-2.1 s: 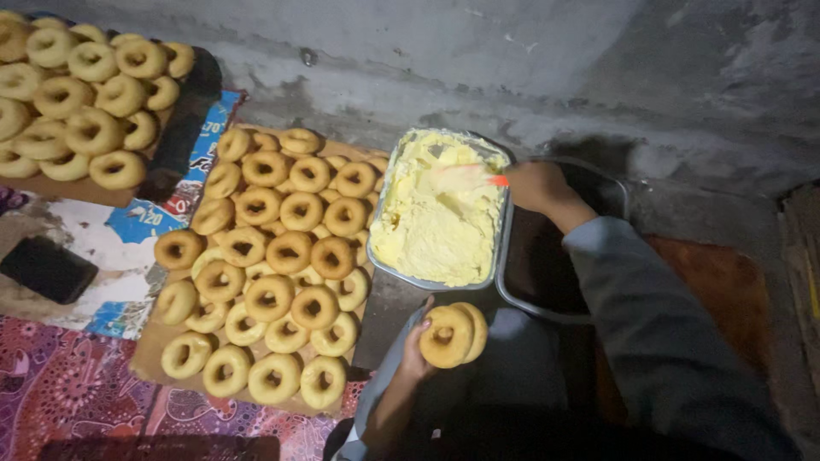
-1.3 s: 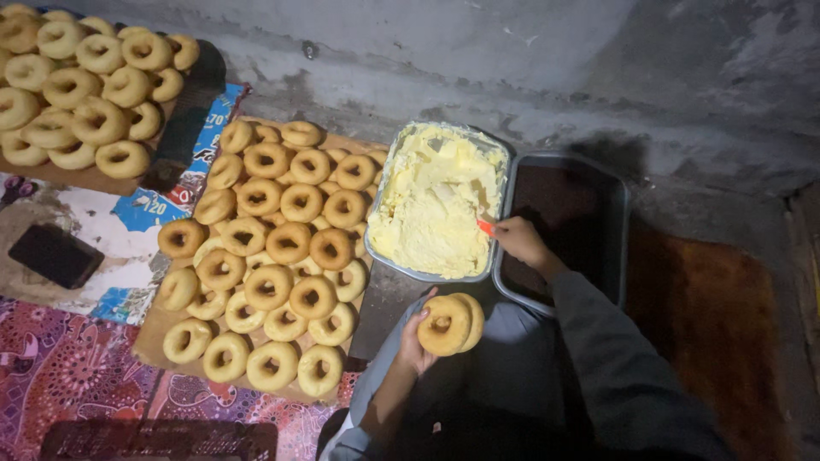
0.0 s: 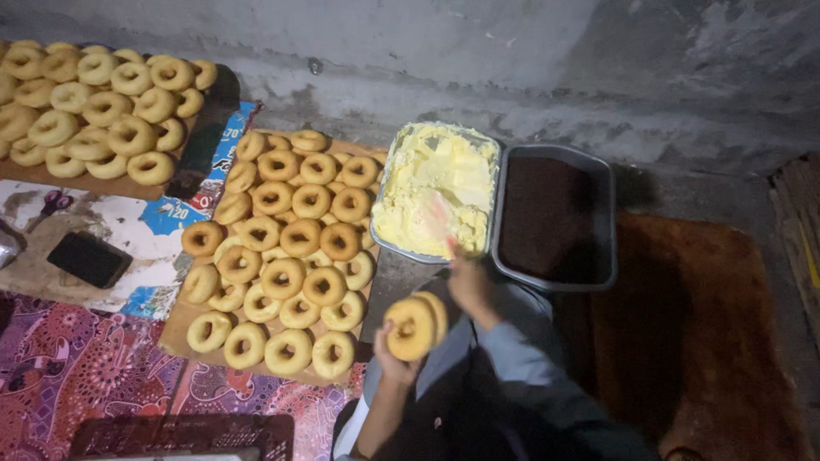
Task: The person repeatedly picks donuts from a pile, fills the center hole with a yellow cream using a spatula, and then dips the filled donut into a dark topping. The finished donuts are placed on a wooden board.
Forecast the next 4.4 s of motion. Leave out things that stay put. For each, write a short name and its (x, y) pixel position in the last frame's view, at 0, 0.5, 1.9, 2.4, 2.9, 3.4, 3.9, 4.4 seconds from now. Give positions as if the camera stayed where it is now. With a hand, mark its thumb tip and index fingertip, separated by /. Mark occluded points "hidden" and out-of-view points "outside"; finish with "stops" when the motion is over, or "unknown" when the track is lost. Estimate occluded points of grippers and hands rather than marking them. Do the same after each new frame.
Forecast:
spatula with orange handle: (446, 230) (394, 188) (385, 193) stops
ring donut: (409, 329) (348, 302) (429, 200) (431, 217) (420, 230) (484, 243) (559, 240) (650, 325)
ring donut: (434, 315) (369, 293) (386, 275) (401, 270) (408, 273) (439, 273) (446, 285) (445, 293)
left hand: (387, 324)/(404, 308) (328, 302)/(339, 289) (358, 271)/(378, 257) (375, 268)/(391, 253) (381, 273)/(398, 258) (414, 263)/(433, 254) (421, 276)/(441, 267) (424, 284)/(440, 276)
right hand: (452, 258)/(445, 234) (404, 176)/(402, 169) (421, 226)/(417, 210) (418, 241)/(418, 219) (424, 257)/(418, 234) (462, 278)/(462, 249) (547, 256)/(548, 237) (665, 348)/(658, 334)

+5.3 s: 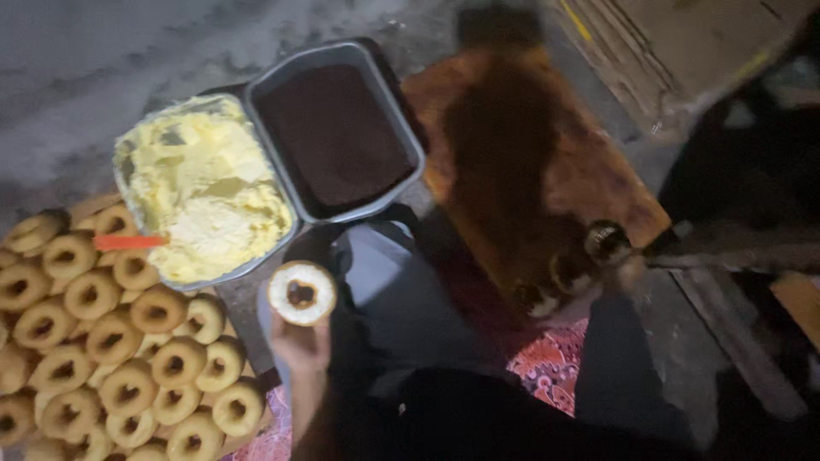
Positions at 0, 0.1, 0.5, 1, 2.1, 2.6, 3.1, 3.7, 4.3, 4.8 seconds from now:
ring donut: (301, 293) (305, 290) (389, 271) (369, 165) (649, 233) hidden hidden hidden hidden (626, 242)
pale ring donut: (195, 439) (195, 439) (195, 439) (195, 439) (195, 439) (195, 439) (195, 439) (174, 431) (370, 239) (393, 251)
pale ring donut: (237, 408) (237, 408) (237, 408) (237, 408) (237, 408) (237, 408) (234, 415) (196, 412) (294, 288) (313, 295)
left hand: (271, 304)/(285, 278) (276, 301)/(288, 275) (362, 246)/(384, 244) (294, 273)/(304, 258) (172, 396)/(187, 377) (189, 439)/(204, 431) (237, 401)/(214, 434) (192, 414)/(176, 433) (280, 287)/(285, 284) (270, 298)/(302, 282)
right hand: (606, 236)/(604, 229) (594, 225)/(591, 217) (410, 239)/(396, 247) (380, 169)/(372, 159) (669, 229)/(666, 228) (634, 186)/(636, 186) (421, 170)/(419, 161) (324, 264)/(319, 254) (385, 224)/(370, 221) (420, 227)/(401, 234)

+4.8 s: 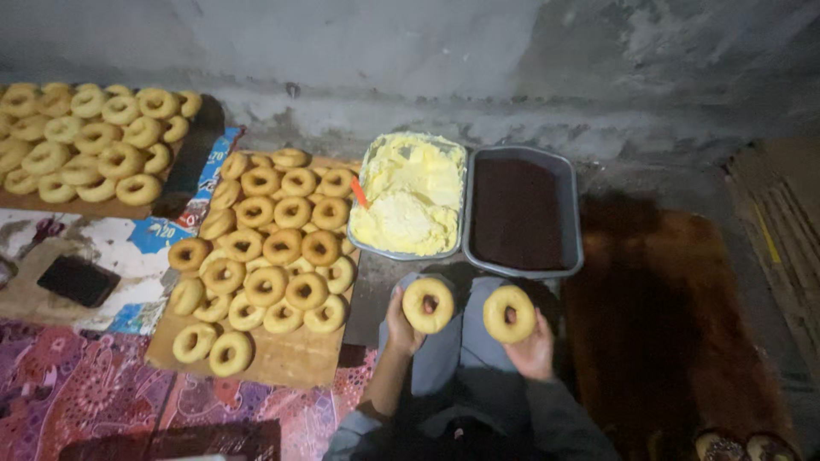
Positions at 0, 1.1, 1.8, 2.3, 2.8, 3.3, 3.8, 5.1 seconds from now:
pale ring donut: (509, 314) (412, 209) (391, 254) (437, 270) (418, 254) (392, 238) (428, 266) (639, 390)
pale ring donut: (428, 305) (356, 269) (366, 265) (420, 264) (403, 274) (369, 276) (401, 265) (420, 285)
left hand: (397, 286)/(428, 290) (338, 271)/(357, 256) (350, 262)/(371, 253) (409, 267)/(414, 254) (379, 266)/(403, 255) (338, 278)/(363, 262) (381, 260)/(405, 248) (386, 279)/(411, 271)
right hand: (542, 311)/(523, 305) (398, 230)/(389, 220) (398, 281)/(380, 258) (436, 269)/(442, 258) (420, 276)/(419, 257) (384, 256)/(379, 237) (440, 298)/(427, 264) (669, 408)/(675, 405)

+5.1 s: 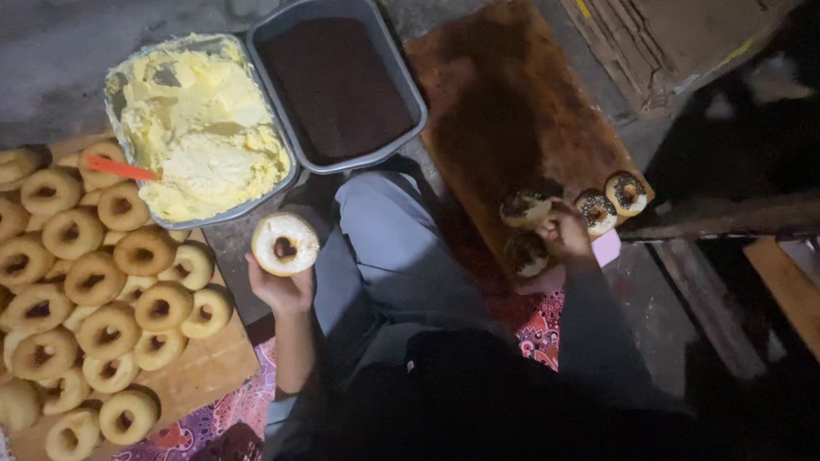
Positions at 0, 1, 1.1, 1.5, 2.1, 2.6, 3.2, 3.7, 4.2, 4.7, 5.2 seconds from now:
pale ring donut: (524, 209) hidden hidden hidden (508, 242) stops
pale ring donut: (284, 243) (385, 117) (386, 107) (376, 120) (507, 188) (500, 226) stops
golden ring donut: (108, 332) (108, 332) (108, 332) (108, 332) (108, 332) (108, 332) (108, 332) (108, 332) (108, 346) (152, 304) (238, 245)
golden ring donut: (163, 307) (163, 307) (163, 307) (163, 307) (163, 307) (163, 307) (163, 307) (163, 307) (154, 312) (179, 286) (222, 276)
left hand: (245, 258)/(267, 232) (294, 236)/(317, 219) (294, 235)/(317, 217) (288, 234)/(314, 216) (280, 242)/(304, 220) (273, 245)/(298, 220) (274, 243)/(299, 218) (197, 304)/(206, 295) (145, 308)/(116, 327) (156, 300)/(121, 328) (183, 276)/(198, 255)
right hand: (549, 210)/(552, 205) (398, 112)/(396, 100) (386, 98)/(386, 86) (378, 114)/(376, 111) (524, 187)/(528, 172) (513, 224)/(528, 203) (489, 236)/(514, 195) (450, 215)/(469, 174) (414, 200)/(430, 162) (359, 232)/(363, 202) (261, 254)/(254, 243)

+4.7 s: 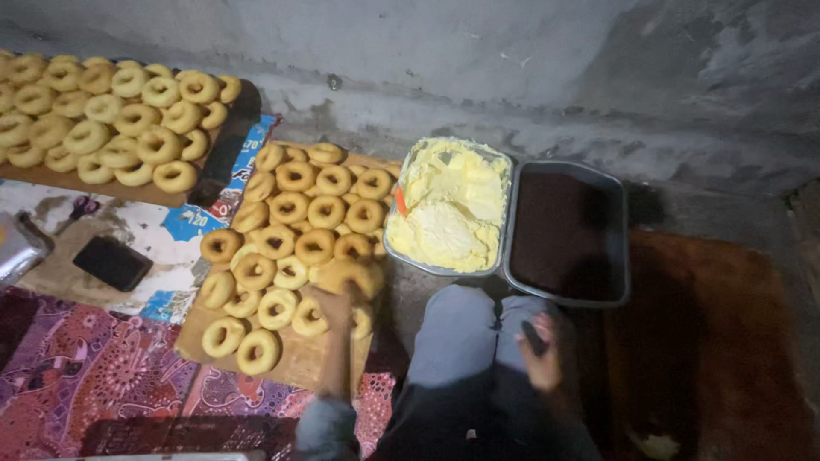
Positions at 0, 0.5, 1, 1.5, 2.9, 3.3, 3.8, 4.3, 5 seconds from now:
golden ring donut: (338, 278) (434, 282) (416, 258) (407, 274) (544, 246) (608, 285) (627, 370) hidden hidden
golden ring donut: (365, 279) (414, 296) (403, 284) (397, 288) (457, 290) (450, 289) (454, 291) (498, 315) (550, 259)
left hand: (348, 278)/(314, 279) (394, 278)/(410, 271) (380, 277)/(404, 267) (381, 273)/(403, 263) (426, 281)/(451, 271) (421, 277)/(447, 266) (420, 278)/(445, 273) (474, 297)/(492, 295) (461, 295)/(477, 292)
right hand: (520, 336)/(540, 316) (446, 300)/(445, 288) (424, 284)/(412, 263) (423, 292)/(414, 272) (541, 261)/(536, 250) (650, 290)/(636, 283) (649, 372)/(656, 368) (616, 355)/(608, 342) (544, 258)/(547, 246)

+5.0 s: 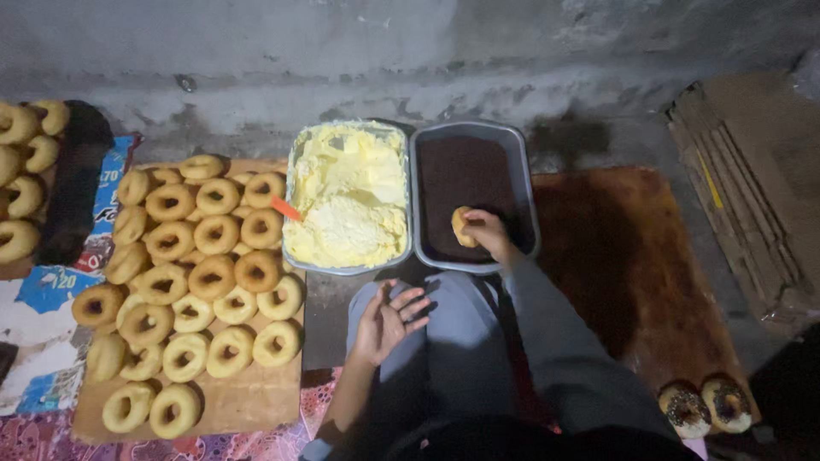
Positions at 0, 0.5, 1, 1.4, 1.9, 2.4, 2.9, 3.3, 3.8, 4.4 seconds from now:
golden ring donut: (464, 227) (494, 222) (563, 285) (561, 302) (561, 302) (561, 302) (561, 302) (561, 302) hidden hidden
pale ring donut: (174, 411) (174, 411) (174, 411) (174, 411) (174, 411) (174, 411) (174, 411) (174, 411) (174, 411) (132, 401)
pale ring donut: (128, 407) (128, 407) (128, 407) (128, 407) (128, 407) (128, 407) (128, 407) (128, 407) (128, 407) (98, 415)
left hand: (379, 290)/(396, 282) (377, 286)/(395, 276) (379, 288)/(396, 281) (370, 297)/(387, 290) (371, 302)/(388, 294) (362, 306)/(380, 294) (366, 307)/(381, 298) (363, 312)/(376, 301) (276, 337)/(287, 329) (120, 405)/(92, 418)
right hand: (462, 222)/(463, 209) (522, 212)/(506, 205) (575, 275)/(582, 268) (580, 299)/(588, 290) (615, 314)/(623, 319) (544, 326)/(580, 299) (540, 306)/(572, 273) (546, 308)/(573, 278) (517, 306)/(541, 281) (495, 307)/(515, 289)

